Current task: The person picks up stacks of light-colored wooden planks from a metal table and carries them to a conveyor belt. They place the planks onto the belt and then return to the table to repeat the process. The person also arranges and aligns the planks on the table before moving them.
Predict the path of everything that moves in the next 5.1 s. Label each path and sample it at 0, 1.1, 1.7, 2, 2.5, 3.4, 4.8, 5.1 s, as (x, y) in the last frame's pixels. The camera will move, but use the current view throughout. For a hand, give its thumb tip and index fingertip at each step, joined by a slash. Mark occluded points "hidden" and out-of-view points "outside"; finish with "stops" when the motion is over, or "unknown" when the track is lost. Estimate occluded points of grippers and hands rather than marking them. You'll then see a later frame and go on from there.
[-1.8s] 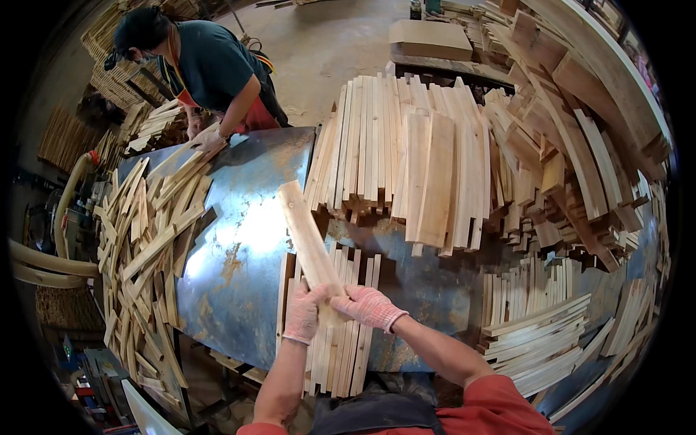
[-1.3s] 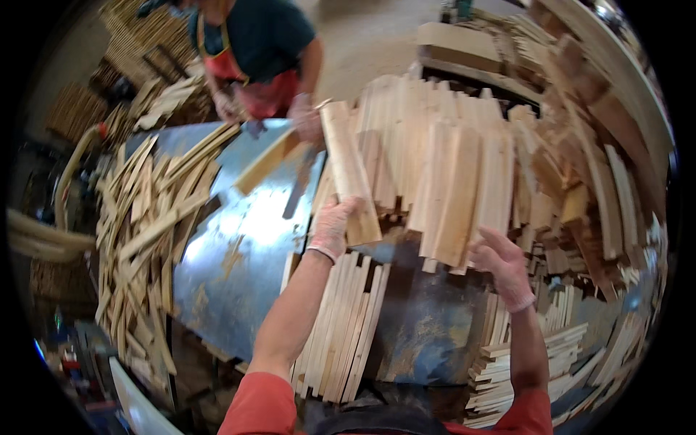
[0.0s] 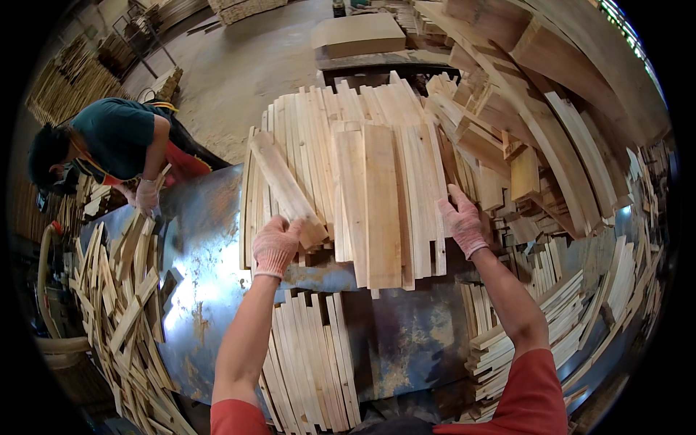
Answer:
short wide wooden plank: (287, 189) (257, 230) (257, 230) (257, 230) (257, 230) hidden hidden hidden
bundle of short wooden planks: (389, 204) (373, 292) outside outside outside outside outside outside
pair of wooden planks: (381, 204) (351, 333) outside outside outside outside hidden hidden
left hand: (308, 221)/(289, 229) (327, 353)/(291, 318) outside outside outside outside unknown
right hand: (442, 199)/(449, 187) (408, 311)/(411, 295) outside outside outside outside unknown

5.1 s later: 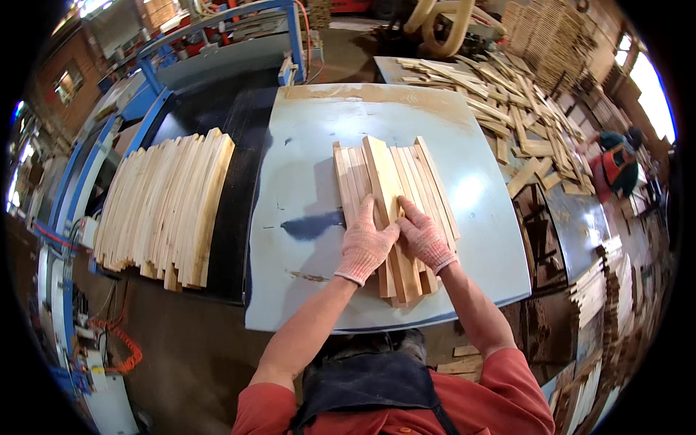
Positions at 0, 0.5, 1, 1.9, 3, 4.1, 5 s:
pair of wooden planks: (391, 217) (315, 232) (284, 249) (300, 253) (495, 402) outside outside
left hand: (394, 223)/(372, 200) (298, 244)/(322, 222) (276, 257)/(299, 235) (287, 266)/(298, 240) (480, 374)/(485, 366) outside outside
right hand: (400, 220)/(405, 198) (347, 268)/(353, 248) (286, 313)/(305, 276) (305, 309)/(312, 294) (474, 407)/(474, 408) outside outside

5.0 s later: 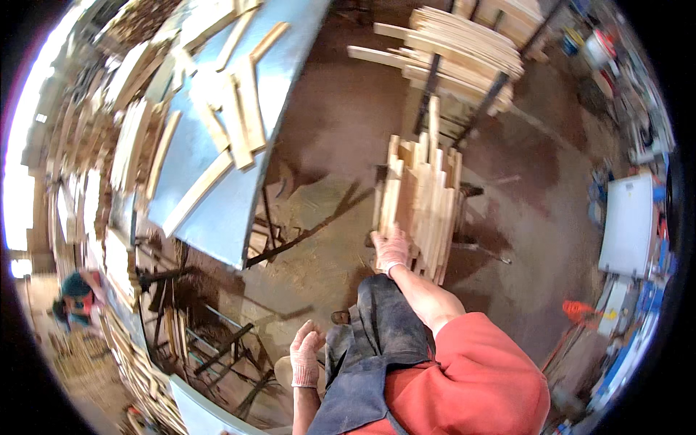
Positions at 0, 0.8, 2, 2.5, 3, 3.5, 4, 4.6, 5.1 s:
left hand: (312, 333)/(311, 323) outside/(289, 425) outside outside outside outside outside outside outside
right hand: (376, 235)/(397, 225) (302, 303)/(308, 304) outside outside outside outside outside outside outside

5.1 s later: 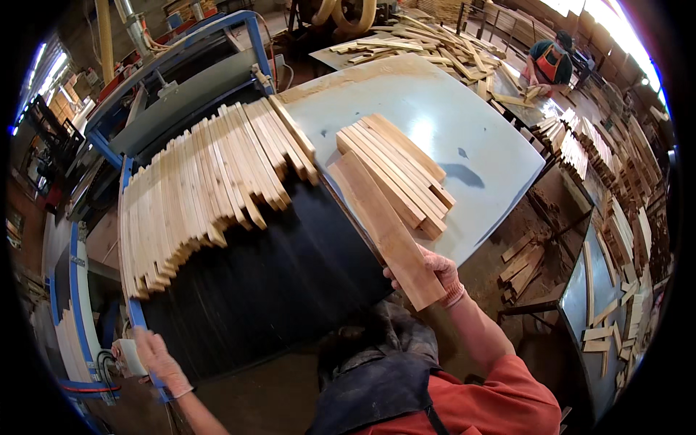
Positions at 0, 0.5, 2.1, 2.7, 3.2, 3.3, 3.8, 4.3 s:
bundle of short wooden planks: (396, 174) (396, 174) (383, 167) (364, 181) hidden hidden hidden (397, 168)
reddish-brown wooden plank: (386, 228) (418, 245) (436, 211) (499, 253) (490, 403) (472, 422) (503, 414) (494, 413)
left hand: (153, 337)/(141, 328) (307, 272)/(303, 256) (356, 166)/(336, 153) (343, 175)/(346, 166) (491, 222)/(490, 206) (510, 269)/(509, 260) (432, 328)/(429, 331) (415, 327)/(408, 327)
right hand: (430, 259)/(395, 241) (452, 283)/(425, 260) (461, 252)/(441, 236) (489, 292)/(485, 269) (472, 403)/(480, 400) (459, 417)/(465, 417) (498, 409)/(496, 411) (487, 409)/(481, 403)

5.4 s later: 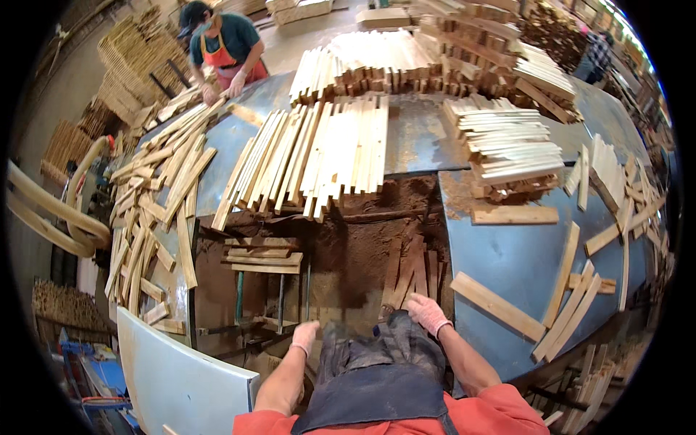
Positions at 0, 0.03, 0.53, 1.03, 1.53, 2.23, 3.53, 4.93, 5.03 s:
bundle of long pale wooden slats: (348, 150) (348, 150) (348, 150) (344, 147) (362, 147) (353, 149) (348, 173) (205, 406) (201, 409)
left hand: (318, 327)/(316, 327) (315, 318)/(313, 319) (294, 218)/(279, 214) (312, 216)/(307, 215) (324, 186)/(315, 183) (322, 158)/(309, 158) (323, 195)/(310, 184) (197, 427)/(200, 434) (193, 432)/outside
right hand: (409, 304)/(409, 297) (406, 297)/(406, 290) (400, 228)/(402, 225) (399, 178)/(406, 180) (422, 182)/(428, 188) (408, 163)/(420, 160) (417, 188)/(413, 191) (199, 363)/(199, 359) (193, 364)/(194, 360)

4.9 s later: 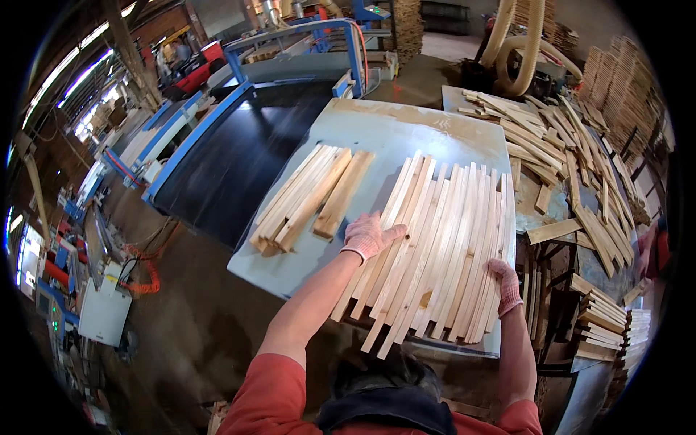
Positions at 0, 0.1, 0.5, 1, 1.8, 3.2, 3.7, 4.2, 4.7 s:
bundle of short wooden planks: (310, 196) (310, 196) (316, 197) (318, 204) (216, 166) hidden hidden hidden hidden
bundle of long pale wooden slats: (435, 250) (429, 241) (441, 248) (411, 231) (231, 172) hidden hidden hidden hidden
left hand: (403, 227)/(376, 212) (390, 213)/(370, 194) (345, 211)/(335, 171) (309, 196)/(297, 170) (206, 160)/(199, 152) (347, 313)/(364, 315) (437, 393)/(443, 393) (521, 384)/(522, 386) (558, 306)/(557, 301)
right hand: (493, 263)/(492, 260) (491, 253)/(490, 250) (500, 259)/(495, 259) (464, 237)/(458, 236) (247, 170)/(260, 170) (327, 382)/(341, 373) (386, 413)/(383, 407) (463, 412)/(462, 414) (552, 369)/(548, 377)

